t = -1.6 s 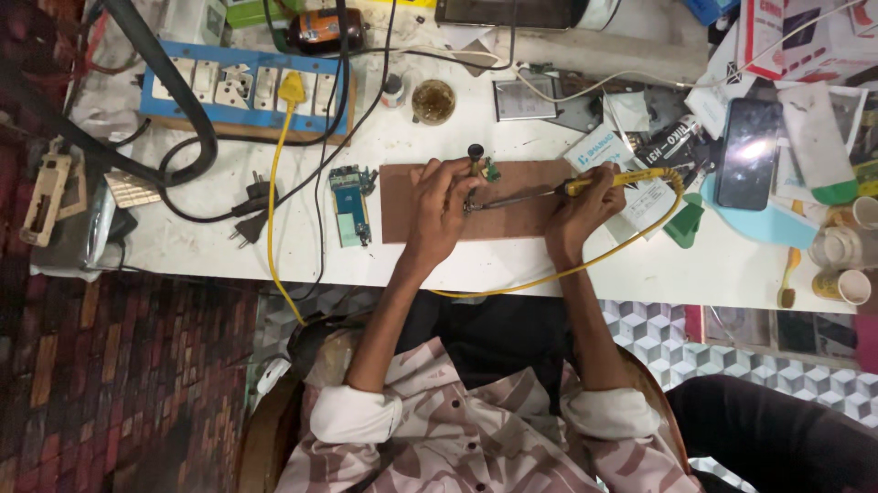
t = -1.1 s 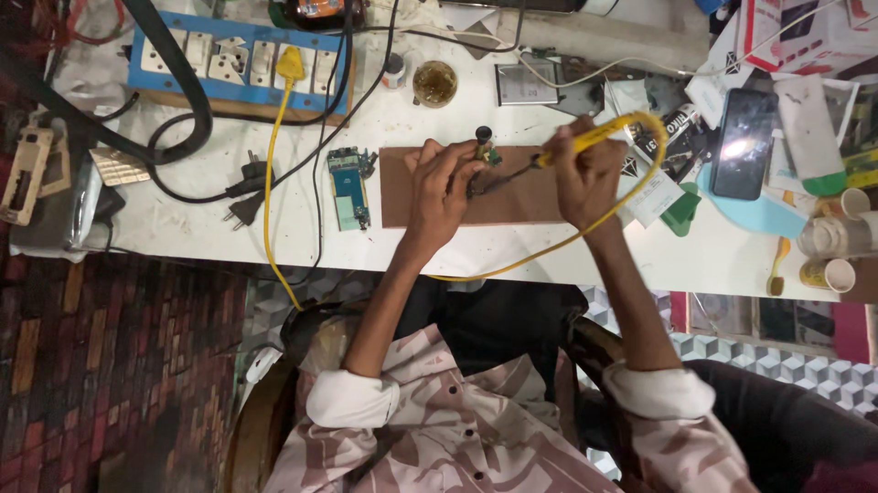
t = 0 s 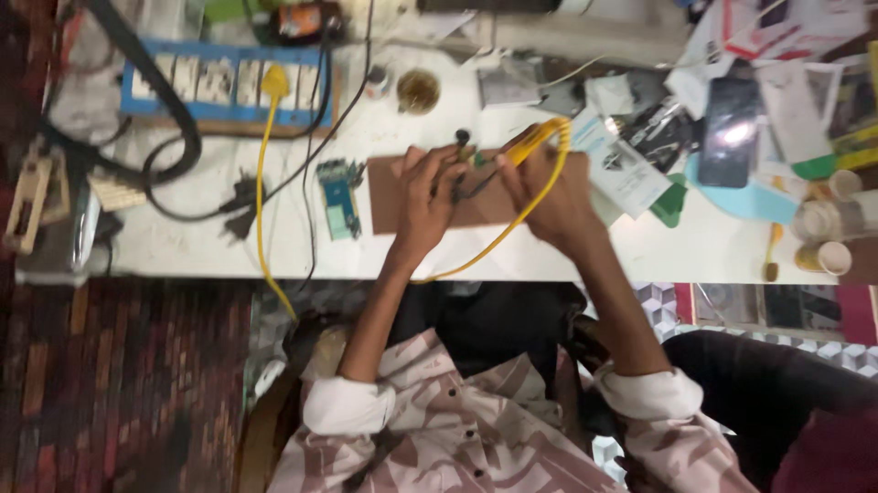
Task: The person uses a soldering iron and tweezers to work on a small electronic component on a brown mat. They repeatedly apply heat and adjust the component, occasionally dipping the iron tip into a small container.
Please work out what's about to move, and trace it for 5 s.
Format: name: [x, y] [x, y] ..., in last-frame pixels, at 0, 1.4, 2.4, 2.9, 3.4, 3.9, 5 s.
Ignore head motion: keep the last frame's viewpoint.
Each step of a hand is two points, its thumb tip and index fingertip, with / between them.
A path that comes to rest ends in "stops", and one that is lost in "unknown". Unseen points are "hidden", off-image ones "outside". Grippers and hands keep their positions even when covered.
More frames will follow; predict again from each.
yellow soldering iron: [510, 155] [485, 114] [491, 119] [571, 197] [551, 181] [551, 189] [550, 177]
thin hand tool with black cap: [462, 155] [425, 163] [433, 158] [434, 159] [437, 161] [442, 163] [448, 160]
left hand: [459, 170]/[461, 153] [430, 172]/[434, 164] [435, 165]/[440, 153] [435, 166]/[441, 155] [436, 168]/[443, 154] [439, 168]/[445, 155] [448, 171]/[450, 151]
right hand: [503, 164]/[517, 167] [491, 124]/[486, 115] [493, 131]/[485, 119] [612, 195]/[581, 195] [594, 170]/[562, 178] [588, 171]/[557, 179] [586, 168]/[555, 174]

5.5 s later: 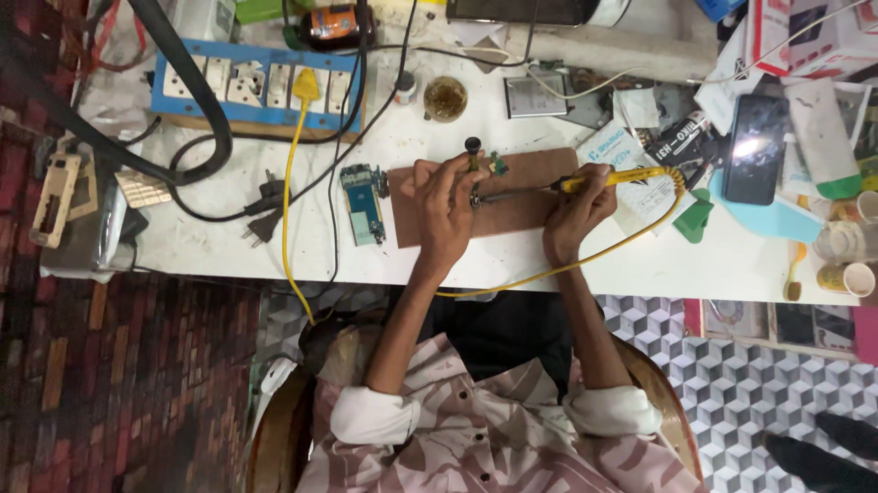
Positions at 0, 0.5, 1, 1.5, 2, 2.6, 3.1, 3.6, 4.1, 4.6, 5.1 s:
yellow soldering iron: [571, 185] [504, 174] [518, 179] [593, 187] [590, 155] [540, 101] [509, 120] [606, 124] [586, 168] [576, 172] [575, 171]
thin hand tool with black cap: [473, 163] [462, 160] [459, 161] [468, 160] [464, 157] [470, 148] [467, 149] [465, 147] [470, 157] [451, 154] [462, 160]
left hand: [470, 176]/[470, 156] [459, 172]/[466, 149] [458, 169]/[461, 154] [472, 168]/[472, 154] [468, 162]/[471, 151] [471, 162]/[478, 164] [471, 157]/[473, 143] [468, 155]/[470, 142] [473, 166]/[475, 152] [455, 160]/[458, 146] [461, 161]/[466, 150]
right hand: [608, 175]/[578, 184] [493, 189]/[489, 170] [514, 188]/[504, 161] [620, 187]/[596, 184] [598, 162]/[585, 149] [543, 118]/[528, 114] [508, 127]/[498, 108] [618, 135]/[610, 117] [626, 148]/[592, 164] [612, 154]/[581, 169] [613, 155]/[578, 170]

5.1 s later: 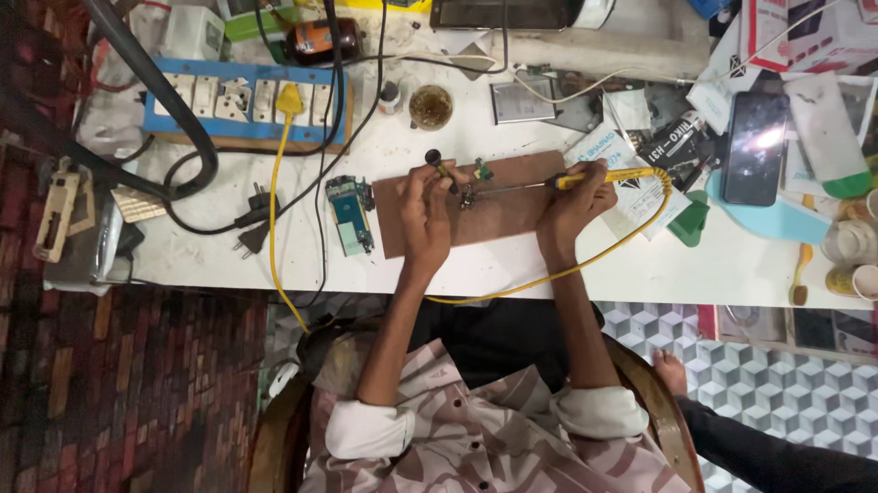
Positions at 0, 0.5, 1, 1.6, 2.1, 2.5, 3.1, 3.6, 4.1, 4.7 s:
yellow soldering iron: [567, 181] [568, 182] [564, 175] [559, 179] [560, 182] [559, 174] [560, 184] [563, 188] [562, 189] [546, 182]
left hand: [445, 176]/[451, 164] [451, 179]/[458, 169] [452, 180]/[455, 168] [456, 181]/[463, 171] [454, 180]/[465, 164] [452, 178]/[461, 160] [453, 186]/[462, 173] [455, 186]/[464, 176] [453, 181]/[464, 169] [448, 179]/[456, 168]
right hand: [604, 164]/[570, 180] [609, 166]/[575, 179] [601, 161]/[565, 175] [594, 162]/[563, 175] [596, 160]/[563, 172] [592, 162]/[560, 175] [594, 169]/[560, 178] [595, 172]/[563, 180] [596, 176]/[564, 181] [564, 166]/[549, 182]

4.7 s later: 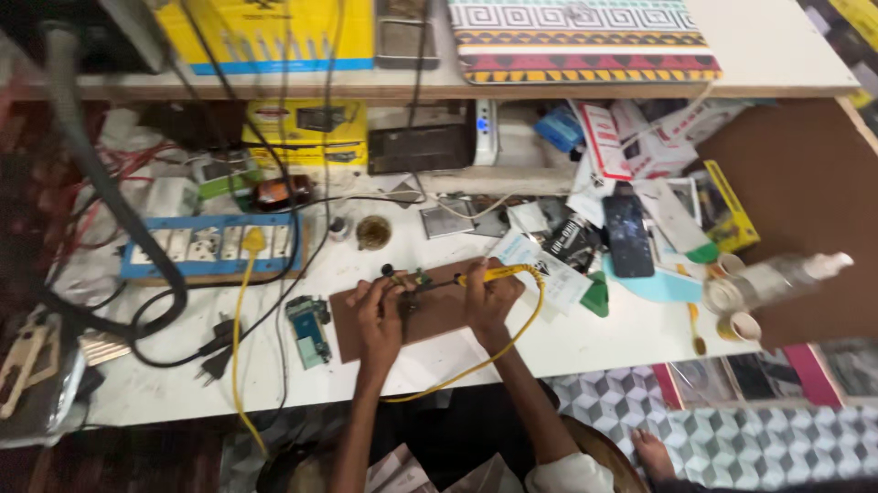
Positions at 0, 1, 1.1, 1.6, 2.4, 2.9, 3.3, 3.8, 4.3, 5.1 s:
yellow soldering iron: [469, 278] [462, 283] [465, 289] [482, 274] [480, 287] [486, 284] stops
thin hand tool with black cap: [397, 282] [395, 284] [395, 286] [391, 281] [398, 281] [396, 290] [384, 287] [383, 282] [374, 281] [377, 277]
left hand: [394, 290]/[399, 280] [395, 292]/[402, 287] [394, 293]/[401, 289] [393, 286]/[401, 285] [397, 287]/[406, 286] [393, 284]/[399, 279] [386, 286]/[395, 280] [388, 283]/[399, 279] [374, 284]/[385, 277] [377, 274]/[388, 270]
right hand: [478, 264]/[472, 278] [466, 269]/[467, 288] [471, 286]/[472, 284] [485, 277]/[483, 270] [489, 291]/[484, 287] [493, 287]/[492, 282] [493, 290]/[491, 282] stops

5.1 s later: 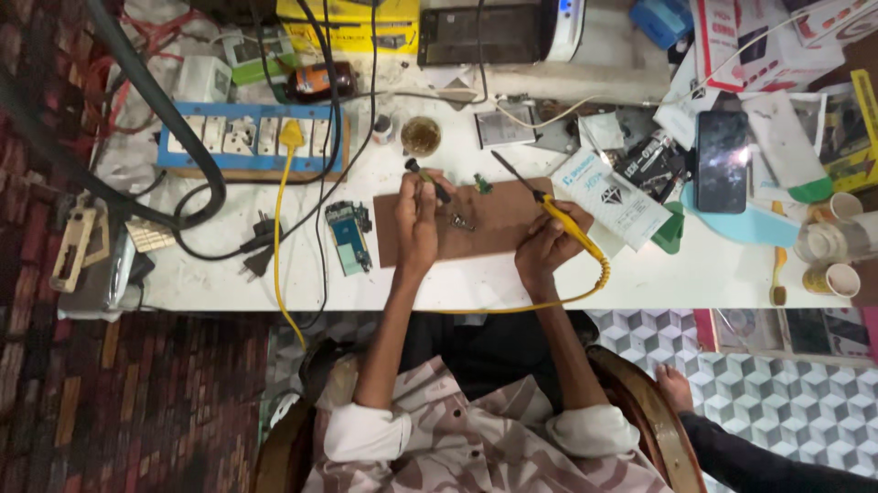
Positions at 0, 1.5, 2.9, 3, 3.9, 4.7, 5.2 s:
thin hand tool with black cap: [428, 181] [430, 181] [452, 187] [455, 194] [449, 200] [419, 184] [425, 188]
left hand: [428, 178]/[440, 174] [428, 184]/[437, 173] [452, 188]/[454, 185] [457, 194]/[462, 191] [450, 207]/[454, 199] [422, 193]/[425, 181] [426, 193]/[432, 188]
right hand: [560, 219]/[558, 205] [551, 212]/[551, 201] [533, 215]/[539, 206] [539, 213]/[542, 202] [546, 215]/[549, 205] [552, 232]/[551, 215] [567, 225]/[573, 215]

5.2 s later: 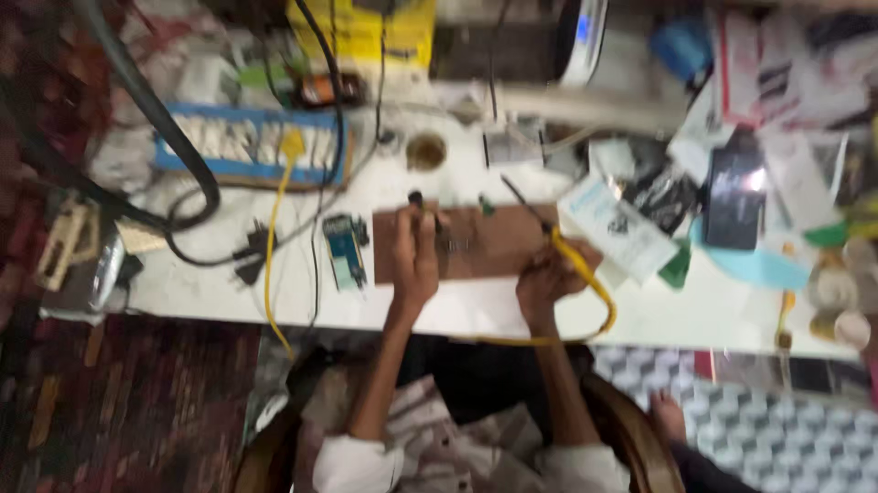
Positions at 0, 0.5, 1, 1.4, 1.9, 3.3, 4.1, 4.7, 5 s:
yellow soldering iron: [560, 241] [551, 245] [548, 251] [545, 255] [542, 268] [508, 232] [509, 226] [503, 235] [505, 234]
thin hand tool with black cap: [427, 214] [423, 202] [431, 208] [431, 210] [429, 218] [441, 207] [442, 208] [445, 222] hidden
right hand: [569, 259]/[575, 247] [586, 268]/[567, 247] [589, 255]/[559, 248] [586, 256]/[559, 252] [581, 253]/[558, 252] [492, 231]/[498, 229] [501, 222]/[502, 215] [498, 232]/[502, 237] [494, 232]/[500, 227]

